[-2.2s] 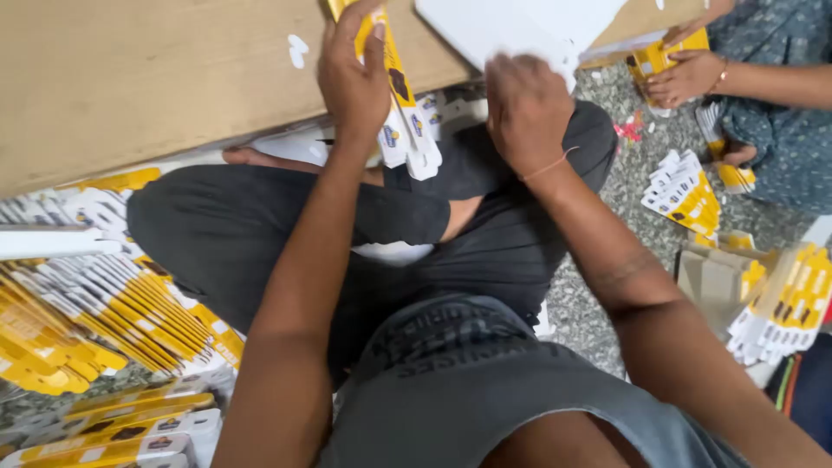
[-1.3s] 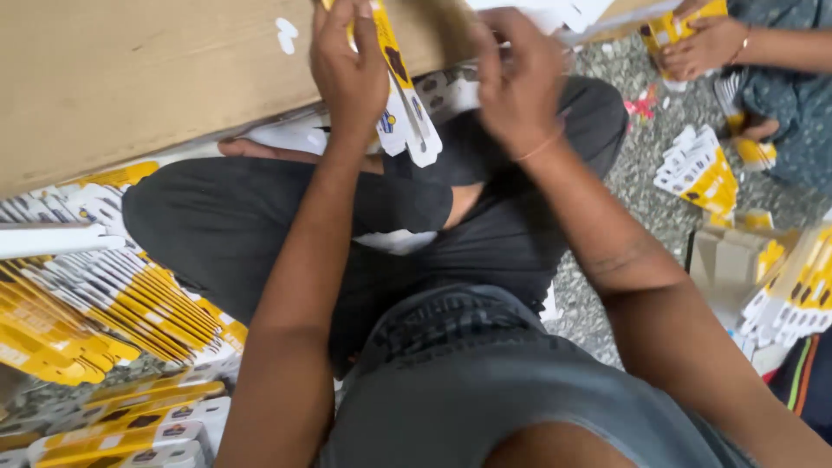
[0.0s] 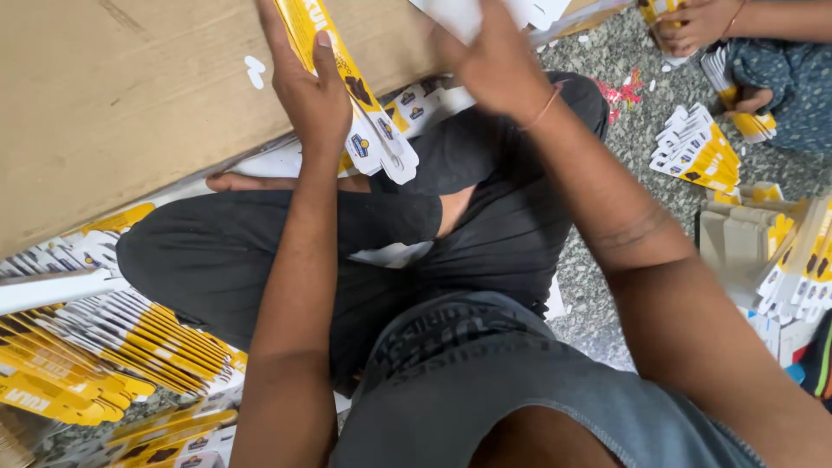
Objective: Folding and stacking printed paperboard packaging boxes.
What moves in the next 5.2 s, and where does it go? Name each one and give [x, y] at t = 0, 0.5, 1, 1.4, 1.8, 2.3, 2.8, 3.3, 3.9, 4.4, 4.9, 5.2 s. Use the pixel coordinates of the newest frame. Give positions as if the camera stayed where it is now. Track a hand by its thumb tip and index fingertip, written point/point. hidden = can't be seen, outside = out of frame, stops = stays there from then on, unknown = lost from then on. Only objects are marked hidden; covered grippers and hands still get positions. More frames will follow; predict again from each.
stack of folded yellow cartons: [348, 85] [345, 94] [335, 66] [347, 88] [343, 88] [344, 89] [332, 74] [356, 89] [358, 90] [357, 89] [354, 98] [342, 87]
white and yellow carton blank: hidden [433, 8] [332, 49] hidden hidden hidden hidden hidden hidden hidden hidden hidden
white and yellow carton blank: hidden hidden hidden [429, 27] [361, 78] hidden hidden hidden hidden hidden hidden hidden
white and yellow carton blank: hidden hidden hidden hidden hidden [425, 29] [330, 59] hidden hidden hidden hidden hidden
white and yellow carton blank: hidden hidden hidden hidden hidden hidden hidden hidden [453, 36] [374, 64] hidden hidden
white and yellow carton blank: hidden hidden hidden hidden hidden hidden hidden hidden hidden hidden [432, 43] [350, 65]
left hand: [320, 36]/outside [317, 46]/[314, 16] [317, 31]/[285, 3] [317, 38]/[326, 21] [322, 41]/[273, 9] [325, 53]/[333, 35] [323, 44]/[283, 11] [326, 50]/[338, 36] [335, 40]/[291, 3] [330, 45]/[292, 17] [328, 41]/[334, 33] [329, 44]/[320, 20]
right hand: [430, 78]/[409, 50] [429, 62]/[424, 43] [360, 128]/[353, 65] [447, 66]/[450, 66] [367, 108]/[389, 39] [433, 90]/[436, 63] [361, 131]/[364, 69] [399, 81]/[410, 78] [430, 63]/[443, 43] [384, 100]/[395, 42] [439, 80]/[451, 69] [372, 94]/[381, 57]

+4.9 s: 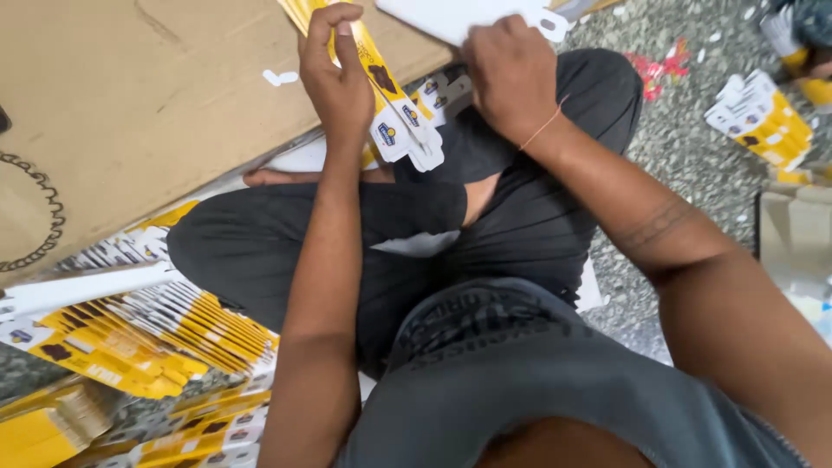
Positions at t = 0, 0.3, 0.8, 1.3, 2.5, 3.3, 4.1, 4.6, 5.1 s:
stack of folded yellow cartons: [374, 78] [362, 66] [358, 73] [351, 57] [379, 74] [359, 66] [358, 58] [343, 57] [363, 63]
white and yellow carton blank: [455, 16] [370, 43] hidden hidden hidden hidden hidden hidden hidden
white and yellow carton blank: hidden hidden hidden hidden [461, 8] [362, 36] hidden hidden hidden
white and yellow carton blank: hidden hidden hidden hidden hidden hidden outside [350, 36] hidden
left hand: [347, 19]/[353, 9] [348, 21]/outside [336, 35]/outside [340, 43]/outside [357, 36]/outside [358, 34]/[340, 19] [346, 27]/[343, 15] [342, 18]/outside [351, 16]/outside
right hand: [462, 55]/[475, 43] [392, 73]/[401, 33] unknown

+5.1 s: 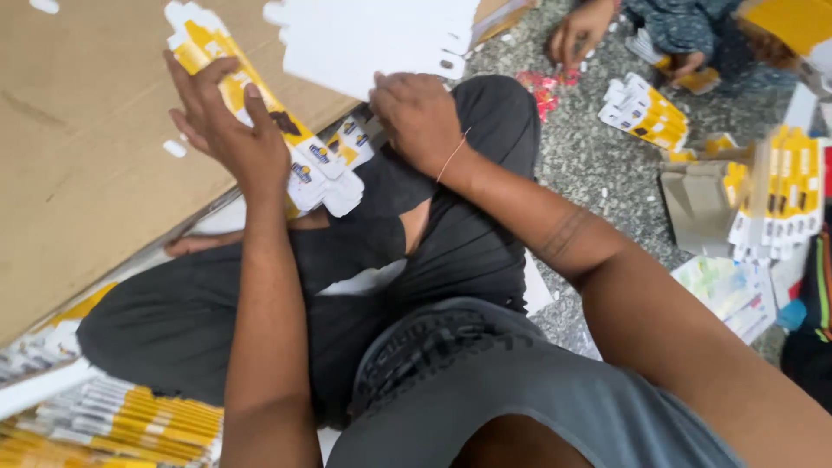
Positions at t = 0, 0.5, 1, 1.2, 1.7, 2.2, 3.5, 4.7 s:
stack of folded yellow cartons: [273, 117] [267, 109] [277, 111] [267, 115] [238, 90] [266, 116] [231, 97] [279, 133]
white and yellow carton blank: [358, 45] [278, 84] hidden hidden hidden hidden hidden hidden
white and yellow carton blank: hidden hidden [343, 18] [342, 35] [228, 78] hidden hidden hidden
left hand: [251, 75]/[212, 46] [246, 70]/[210, 36] [242, 76]/[167, 50] [236, 79]/[222, 57] [231, 85]/[174, 36] [227, 77]/[228, 56] [228, 85]/[161, 46] [237, 88]/[177, 67]
right hand: [380, 102]/[374, 80] [297, 126]/[303, 83] [346, 85]/[345, 44] [325, 63]/[329, 65] [288, 165]/[270, 106] [306, 93]/[301, 85] [284, 163]/[260, 101] [334, 72]/[351, 45]

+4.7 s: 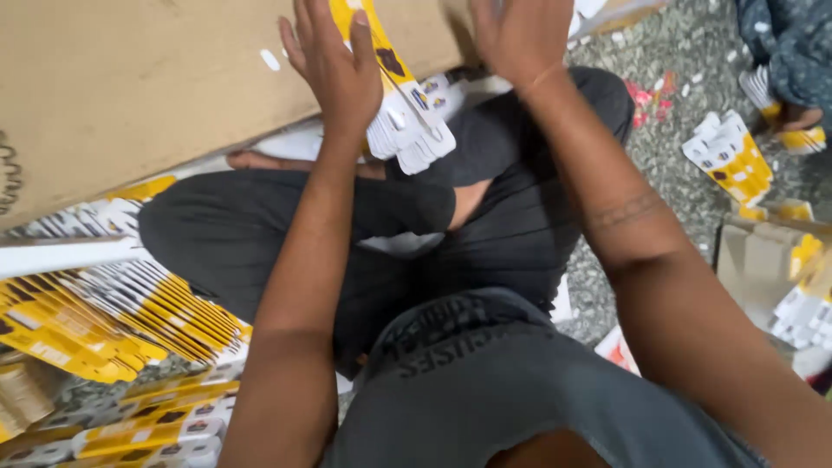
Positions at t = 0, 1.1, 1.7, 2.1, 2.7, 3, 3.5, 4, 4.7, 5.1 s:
stack of folded yellow cartons: [387, 72] [382, 24] [411, 34] [382, 50] [390, 35] [394, 47] [360, 15] [398, 32] [361, 20] [389, 56]
white and yellow carton blank: hidden hidden outside [407, 33] hidden hidden hidden hidden hidden hidden
white and yellow carton blank: hidden hidden hidden hidden outside [448, 12] outside hidden hidden hidden
white and yellow carton blank: hidden hidden hidden hidden hidden outside [455, 8] [482, 0] [369, 3] hidden
left hand: [364, 14]/outside [400, 12]/outside [396, 21]/outside [389, 13]/outside [388, 2]/outside [384, 6]/outside outside [391, 4]/outside [381, 7]/outside [380, 24]/outside
right hand: [465, 24]/[488, 2] [410, 111]/[420, 43] [493, 48]/[498, 38] [415, 62]/[440, 0] [476, 20]/outside [483, 31]/[487, 25] [404, 96]/[405, 37] [451, 66]/[466, 18] [400, 108]/[404, 45] [389, 104]/[379, 88]

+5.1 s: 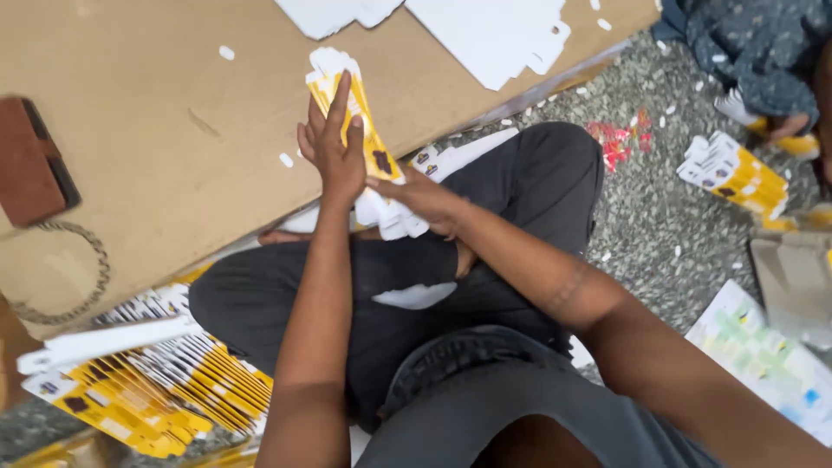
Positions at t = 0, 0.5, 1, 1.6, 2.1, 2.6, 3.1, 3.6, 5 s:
stack of folded yellow cartons: [367, 143] [331, 132] [351, 114] [353, 113] [344, 100] [342, 116] [362, 126] [372, 129] [371, 143]
pile of flat white carton blanks: [491, 34] [491, 34] [491, 34] [491, 34] [491, 34] [491, 34] [477, 29] [483, 50] [498, 78]
left hand: [357, 121]/[334, 84] [227, 167]/[113, 137] [357, 147]/[311, 116] [329, 168]/[291, 94] [324, 139]/[294, 69] [336, 110]/[274, 93] [341, 100]/[333, 65] [359, 115]/[360, 85] [372, 111]/[363, 97]
right hand: [370, 182]/[364, 168] [386, 157]/[377, 101] [375, 153]/[388, 101] [400, 123]/[395, 51] [365, 127]/[373, 45] [367, 156]/[374, 159] [492, 33]/[562, 3] [431, 160]/[453, 89] [434, 137]/[451, 104]

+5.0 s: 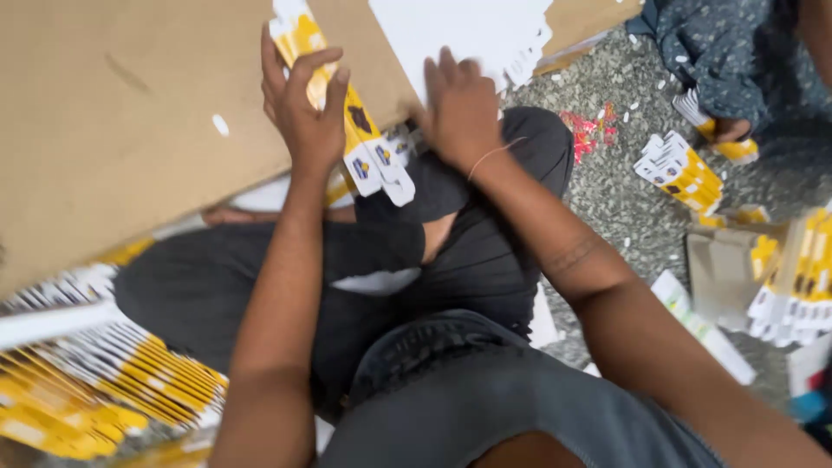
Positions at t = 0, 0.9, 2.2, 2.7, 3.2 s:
stack of folded yellow cartons: [346, 110] [337, 99] [349, 102] [326, 82] [299, 154]
white and yellow carton blank: [429, 39] [361, 88] hidden hidden hidden
white and yellow carton blank: hidden hidden [360, 102] [336, 76] hidden
left hand: [345, 73]/[334, 58] [339, 72]/[280, 22] [334, 69]/[315, 51] [329, 85]/[335, 41] [301, 138]/[261, 100]
right hand: [415, 103]/[433, 66] [377, 131]/[404, 70] [357, 108]/[353, 89] [361, 139]/[355, 76] [397, 137]/[411, 92]

